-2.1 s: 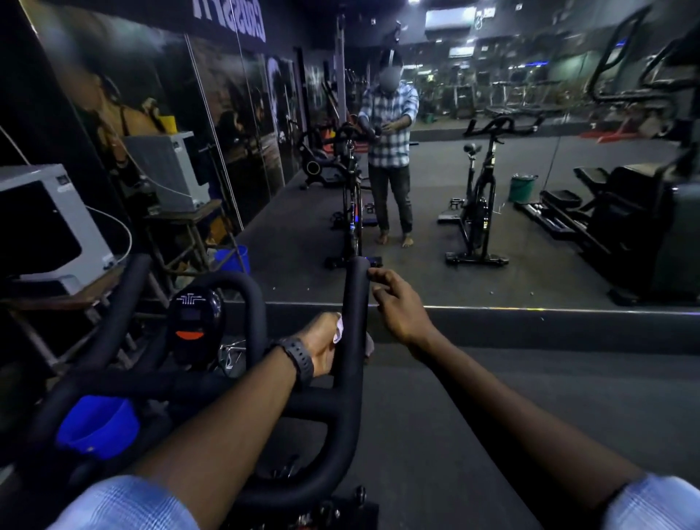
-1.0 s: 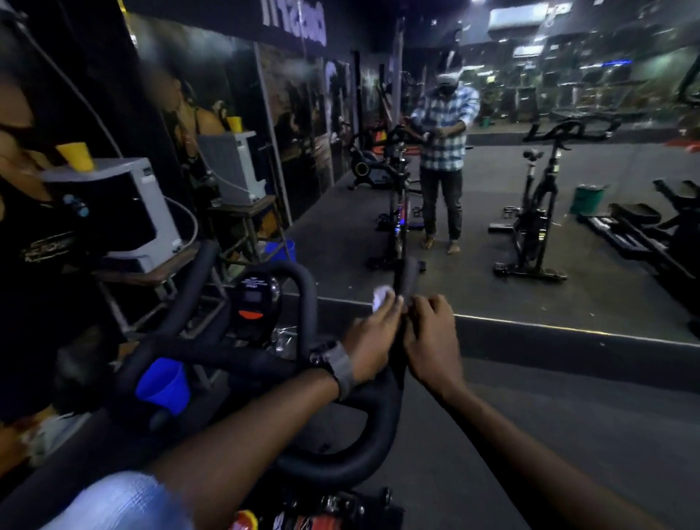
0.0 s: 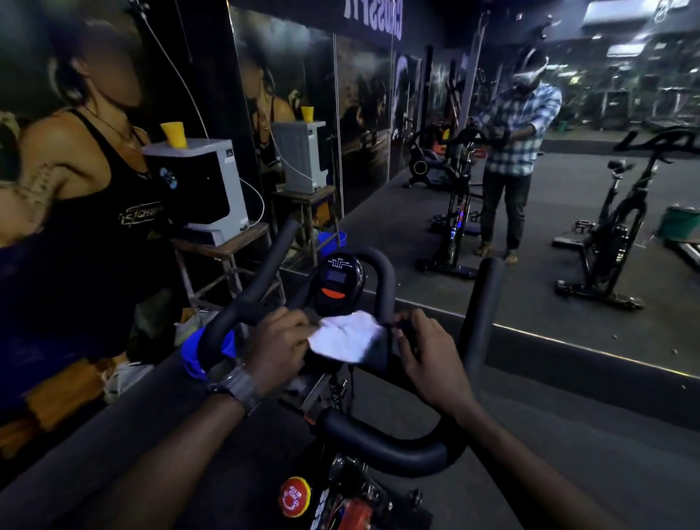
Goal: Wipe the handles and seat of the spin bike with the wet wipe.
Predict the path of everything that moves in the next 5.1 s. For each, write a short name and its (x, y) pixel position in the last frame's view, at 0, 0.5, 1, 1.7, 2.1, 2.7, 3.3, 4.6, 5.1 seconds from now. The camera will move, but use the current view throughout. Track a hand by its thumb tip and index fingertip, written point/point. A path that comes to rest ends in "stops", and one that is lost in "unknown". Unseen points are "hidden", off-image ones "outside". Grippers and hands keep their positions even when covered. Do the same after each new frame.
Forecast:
white wet wipe: (347, 337) (320, 324) (301, 293) (298, 305) (316, 278) (314, 294) (321, 255) (420, 351) (405, 352)
left hand: (308, 340)/(318, 336) (318, 346)/(327, 335) (299, 313)/(309, 287) (297, 325)/(280, 306) (313, 278)/(313, 255) (312, 279)/(309, 259) (324, 251)/(332, 268) (405, 349)/(401, 343) (396, 348)/(385, 340)
right hand: (398, 333)/(395, 327) (379, 343)/(380, 334) (382, 341)/(383, 333) (385, 342)/(388, 335) (352, 336)/(361, 330) (352, 334)/(364, 331) (354, 335)/(364, 331) (461, 307)/(460, 308) (447, 308)/(445, 312)

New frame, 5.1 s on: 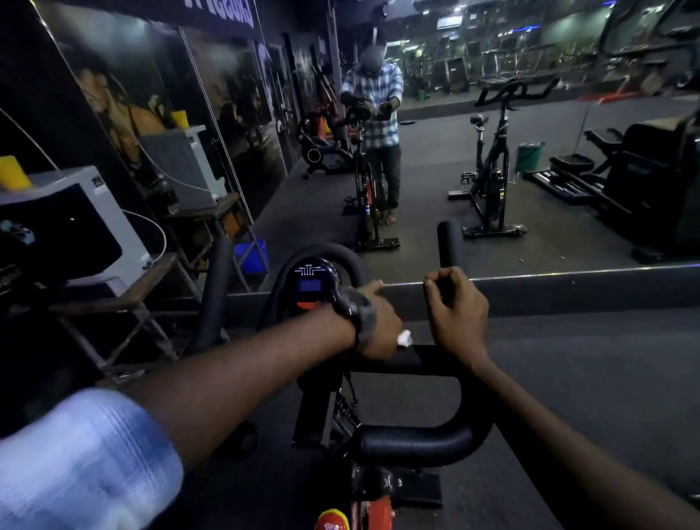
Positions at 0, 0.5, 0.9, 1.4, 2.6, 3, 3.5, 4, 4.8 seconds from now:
white wet wipe: (404, 339) (373, 274) (387, 337) (313, 342) (290, 311) (342, 287) (268, 278) (230, 263) (231, 303)
left hand: (395, 338)/(378, 334) (372, 293)/(365, 265) (365, 367)/(389, 344) (294, 331)/(306, 337) (273, 309)/(280, 300) (329, 276)/(344, 273) (257, 283)/(265, 278) (212, 277)/(222, 261) (215, 308)/(228, 290)
right hand: (430, 282)/(430, 286) (427, 285)/(428, 288) (424, 285)/(425, 290) (420, 284)/(423, 292) (357, 275)/(360, 284) (365, 274)/(368, 280) (352, 281)/(354, 283) (307, 332)/(311, 327) (195, 355)/(218, 346)

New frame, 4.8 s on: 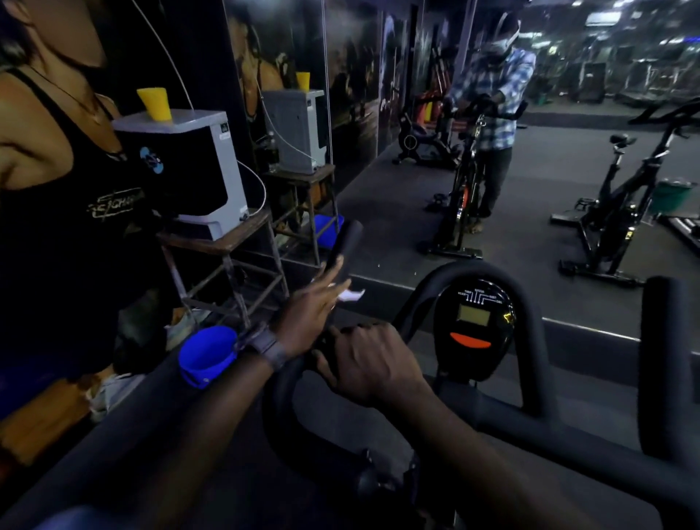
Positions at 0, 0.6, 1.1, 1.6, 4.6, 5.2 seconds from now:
white wet wipe: (350, 295) (338, 303) (314, 328) (363, 237) (308, 378) (345, 287)
left hand: (333, 296)/(349, 279) (368, 253)/(342, 214) (303, 334)/(305, 313) (351, 226)/(356, 227) (293, 346)/(300, 347) (339, 266)/(352, 276)

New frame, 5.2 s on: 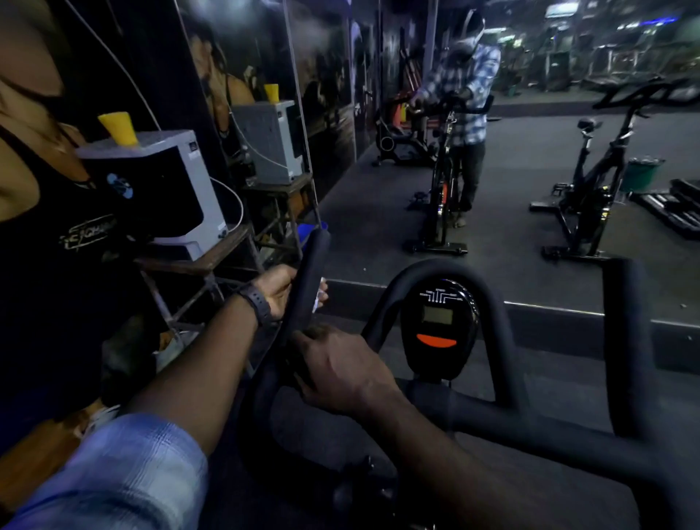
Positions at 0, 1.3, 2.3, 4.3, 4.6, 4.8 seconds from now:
white wet wipe: (318, 297) (280, 341) hidden hidden hidden hidden
left hand: (311, 277)/(323, 286) (271, 375)/(284, 368) unknown
right hand: (290, 364)/(297, 349) (286, 381)/(293, 361) unknown

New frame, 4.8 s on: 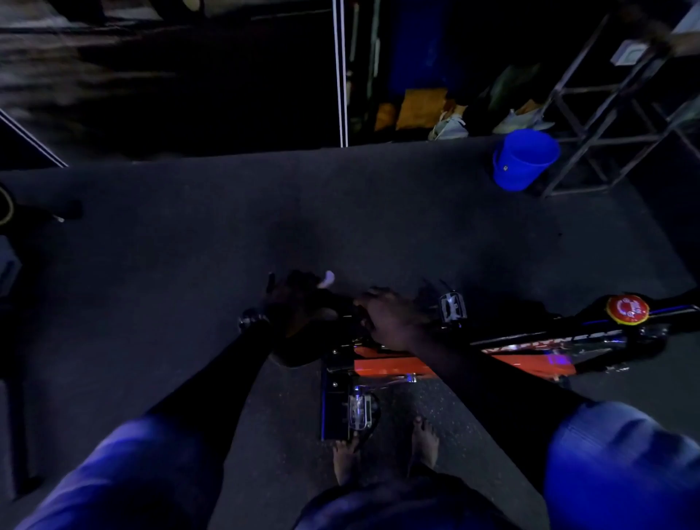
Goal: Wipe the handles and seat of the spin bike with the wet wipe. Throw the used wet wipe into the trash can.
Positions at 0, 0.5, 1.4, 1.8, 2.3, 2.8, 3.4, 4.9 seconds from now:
white wet wipe: (326, 280) (277, 278) (284, 317) (323, 366) (351, 341) (291, 308) (332, 315) hidden
left hand: (331, 307)/(321, 273) (282, 285)/(278, 286) (292, 337)/(292, 327) (309, 359)/(317, 358) (342, 338)/(344, 327) (293, 312)/(288, 309) (332, 321)/(325, 310) unknown
right hand: (364, 317)/(353, 300) (371, 316)/(359, 301) (373, 314)/(363, 302) (376, 317)/(362, 306) (366, 326)/(358, 313) (372, 327)/(362, 311) (346, 326)/(337, 302) unknown

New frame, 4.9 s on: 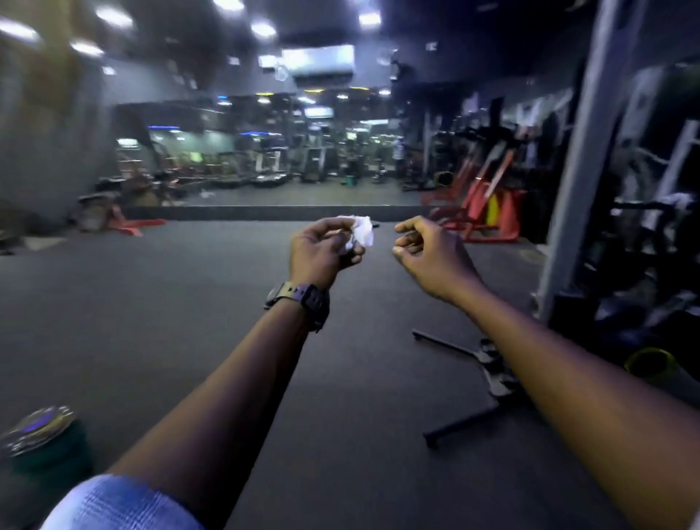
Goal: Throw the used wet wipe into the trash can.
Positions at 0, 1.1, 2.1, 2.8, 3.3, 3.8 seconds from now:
white wet wipe: (360, 232) (54, 220) outside outside outside outside
left hand: (347, 245)/(356, 232) (57, 218)/(51, 210) outside outside outside outside
right hand: (396, 252)/(397, 235) (130, 222)/(126, 215) outside outside (7, 325)/(8, 324) (13, 327)/(14, 326)

